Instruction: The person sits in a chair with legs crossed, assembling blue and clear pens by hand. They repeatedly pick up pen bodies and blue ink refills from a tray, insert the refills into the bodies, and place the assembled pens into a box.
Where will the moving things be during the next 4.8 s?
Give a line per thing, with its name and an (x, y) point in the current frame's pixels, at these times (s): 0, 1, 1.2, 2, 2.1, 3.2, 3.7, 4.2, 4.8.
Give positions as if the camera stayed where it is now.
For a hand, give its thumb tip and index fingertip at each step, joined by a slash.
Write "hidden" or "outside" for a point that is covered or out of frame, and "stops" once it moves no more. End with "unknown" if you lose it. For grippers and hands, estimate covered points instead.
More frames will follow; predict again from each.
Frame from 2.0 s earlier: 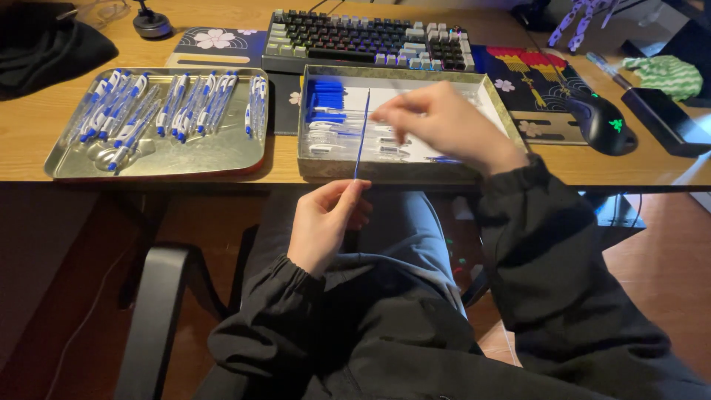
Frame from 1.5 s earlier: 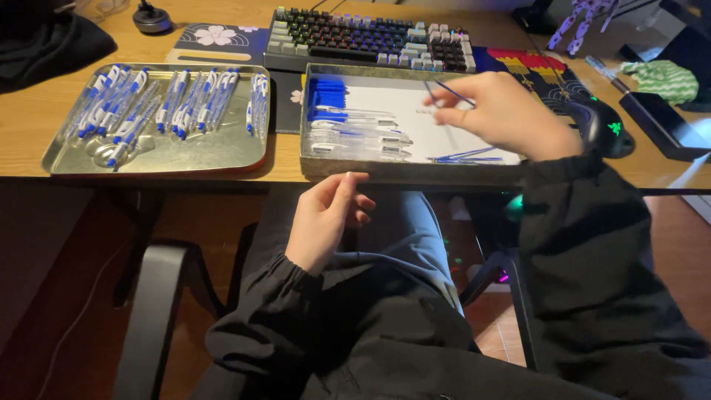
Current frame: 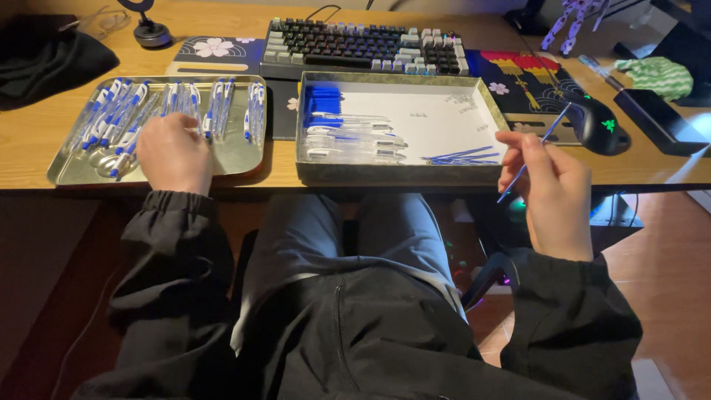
thin blue ink refill: (535, 152) (490, 167) (484, 164) (433, 180) (428, 183) (415, 192) (414, 195) (423, 179) (445, 182)
clear pen with white clip: (191, 109) (178, 108) (211, 94) (335, 213) (334, 208) (371, 204) (373, 189) (373, 202) (393, 207)
blue pen plunger: hidden hidden hidden hidden (334, 167) (334, 164) (333, 174) (349, 161) (399, 188)
left hand: (189, 133)/(195, 124) (150, 111)/(150, 116) (159, 104)/(166, 105) (340, 160)/(350, 176) (345, 162)/(362, 181) (356, 170)/(356, 163) (370, 178)/(362, 163) (376, 183)/(377, 173) (403, 218)/(399, 199)
right hand: (528, 136)/(497, 142) (482, 150)/(456, 170) (477, 149)/(447, 154) (424, 174)/(400, 175) (418, 177)/(396, 179) (394, 188)/(377, 181) (395, 190)/(377, 184) (436, 166)/(408, 178) (401, 186)/(398, 181)

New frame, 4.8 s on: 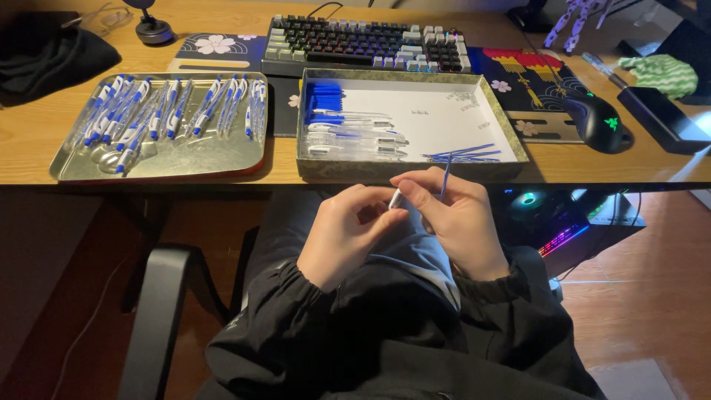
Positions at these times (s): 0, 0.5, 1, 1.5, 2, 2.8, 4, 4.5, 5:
thin blue ink refill: (446, 180) (499, 132) (347, 58) (354, 110) (417, 68) outside (457, 5) outside (407, 42)
clear pen with white clip: (393, 204) (394, 219) (385, 207) (328, 169) (356, 99) (374, 31) (380, 38) (410, 27) (483, 29)
blue pen plunger: (400, 186) (424, 156) (315, 85) (308, 88) hidden hidden hidden hidden hidden
thin blue ink refill: hidden hidden hidden hidden (342, 134) (360, 119) (357, 120) (357, 118) (339, 116)
small metal spring: hidden hidden hidden hidden hidden (365, 65) (363, 67) (364, 63) (339, 69)
left hand: (403, 216)/(400, 197) (401, 222)/(404, 217) (389, 217)/(387, 217) (298, 148)/(300, 131) (333, 163)/(345, 165) (356, 179)/(366, 178) (353, 177)/(364, 180) (354, 176)/(364, 180) (340, 172)/(350, 174)
right hand: (402, 183)/(399, 178) (441, 130)/(429, 131) (327, 83)/(326, 79) (318, 129)/(325, 148) (352, 94)/(349, 91) outside/(408, 19) outside/(392, 15) outside/(435, 16) outside/(480, 13)

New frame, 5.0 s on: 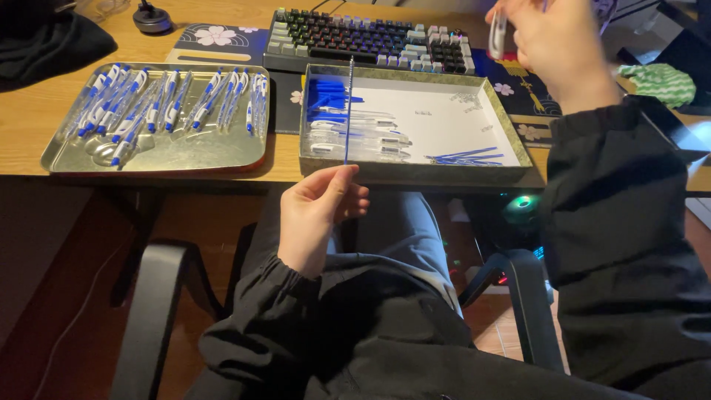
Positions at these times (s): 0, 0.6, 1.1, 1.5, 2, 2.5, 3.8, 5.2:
thin blue ink refill: (422, 42) (360, 72) (409, 29) (399, 37) (387, 47) (390, 58) (447, 75) (535, 154)
clear pen with white clip: (498, 31) (342, 95) (369, 59) (356, 139) (363, 144) hidden hidden hidden
thin blue ink refill: (349, 114) (303, 104) (292, 98) (295, 99) (322, 108) (350, 117) (420, 103) (463, 155)
small metal spring: (351, 67) (297, 56) (282, 50) (287, 50) (320, 61) (355, 70) hidden hidden
left hand: (349, 172)/(357, 173) (311, 156)/(323, 152) (302, 153)/(314, 150) (307, 155)/(314, 151) (327, 162)/(336, 163) (346, 171)/(353, 171) (364, 178)/(374, 179) (185, 124)/(164, 128)
right hand: outside/(495, 15) (342, 106)/(347, 102) (365, 52)/(353, 59) (351, 140)/(354, 132) (345, 61)/(328, 60) (347, 80)/(354, 89) (414, 101)/(410, 89) (518, 143)/(480, 151)

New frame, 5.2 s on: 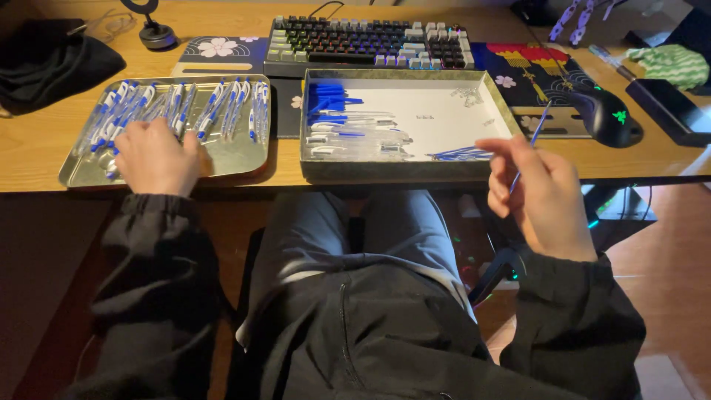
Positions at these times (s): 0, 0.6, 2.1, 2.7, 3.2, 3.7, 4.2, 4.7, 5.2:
thin blue ink refill: (530, 147) (512, 154) (437, 197) (420, 200) (423, 198) (424, 199) (434, 195) (436, 199) (476, 162)
clear pen with white clip: (159, 112) (162, 124) (384, 186) (377, 189) (379, 192) (381, 191) (379, 188) (385, 199) (381, 201)
blue pen plunger: hidden hidden (343, 163) (335, 165) (342, 162) (342, 163) (339, 162) (351, 156) (379, 155)
left hand: (188, 135)/(169, 141) (163, 133)/(169, 122) (358, 166)/(359, 153) (360, 171)/(352, 155) (363, 171)/(357, 156) (365, 172)/(359, 158) (362, 168)/(360, 154) (379, 179)/(373, 161) (394, 197)/(386, 183)
right hand: (512, 137)/(475, 147) (497, 139)/(462, 152) (406, 185)/(387, 183) (392, 185)/(379, 182) (394, 183)/(379, 180) (393, 184)/(378, 179) (406, 180)/(388, 182) (396, 181)/(382, 182) (466, 152)/(440, 188)

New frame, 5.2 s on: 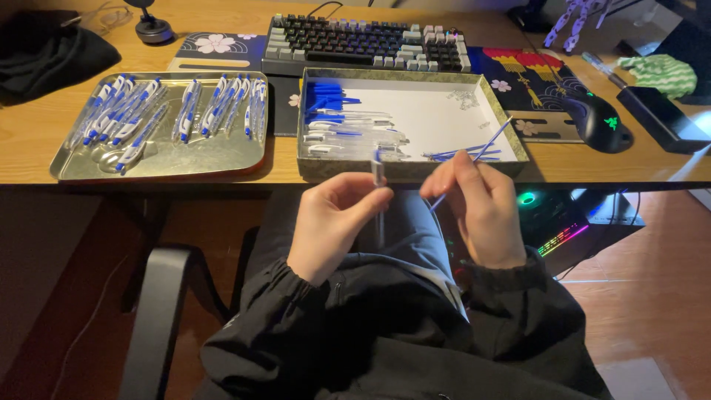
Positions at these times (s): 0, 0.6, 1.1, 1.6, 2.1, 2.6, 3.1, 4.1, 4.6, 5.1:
thin blue ink refill: (472, 162) (450, 138) (312, 42) (313, 65) (417, 145) (413, 120) (394, 116) (363, 111) (378, 60) (449, 42)
clear pen with white clip: (379, 198) (383, 182) (340, 157) (324, 155) (346, 164) (380, 120) outside (357, 149) (349, 150) hidden
blue pen plunger: (377, 153) (396, 163) (317, 76) (306, 97) (326, 100) hidden hidden hidden hidden hidden
thin blue ink refill: hidden hidden hidden hidden hidden (374, 129) (369, 133) (345, 126) (331, 127) (351, 134)
small metal spring: hidden hidden hidden hidden hidden hidden (383, 94) (355, 88) (337, 87) (436, 72)
left hand: (391, 195)/(383, 181) (386, 194)/(385, 185) (343, 167)/(352, 171) (328, 165)/(328, 145) (310, 151)/(299, 133) (356, 175)/(367, 176) (354, 182)/(367, 184) (333, 174)/(346, 176) (330, 175)/(340, 175) (339, 181)/(348, 182)
right hand: (463, 152)/(436, 187) (399, 152)/(397, 144) (319, 69)/(323, 73) (302, 81)/(311, 98) (386, 179)/(374, 160) (364, 139)/(369, 135) outside (367, 149)/(369, 139) (344, 88)/(328, 87) (441, 70)/(440, 82)

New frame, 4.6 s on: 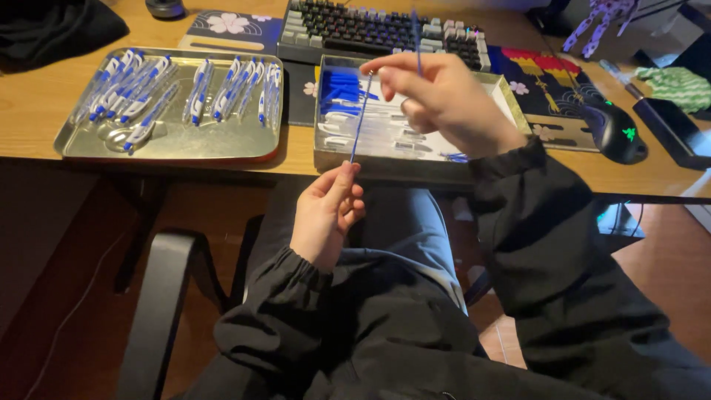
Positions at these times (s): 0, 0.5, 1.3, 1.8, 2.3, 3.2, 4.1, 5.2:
thin blue ink refill: (418, 50) (480, 37) (467, 54) (472, 87) (479, 125) (619, 108) (523, 174) (546, 161)
thin blue ink refill: (362, 118) (378, 126) (379, 126) (388, 116) (484, 159) (487, 164) hidden hidden
small metal spring: (371, 76) (464, 68) (480, 71) hidden hidden hidden hidden hidden
clear pen with white clip: hidden (228, 90) (228, 90) (228, 90) (228, 90) (228, 90) (230, 85) (474, 173)
left hand: (351, 167)/(360, 168) (360, 174)/(368, 176) (360, 173)/(369, 175) (353, 165)/(375, 162) (348, 167)/(367, 167) (300, 137)/(319, 136) (244, 118)/(239, 117) (401, 189)/(401, 181)
right hand: (380, 78)/(361, 76) (469, 66)/(467, 78) (486, 68)/(481, 79) (387, 97)/(373, 99) (478, 151)/(476, 152) (578, 111)/(544, 127) (527, 146)/(477, 154) (555, 138)/(499, 147)

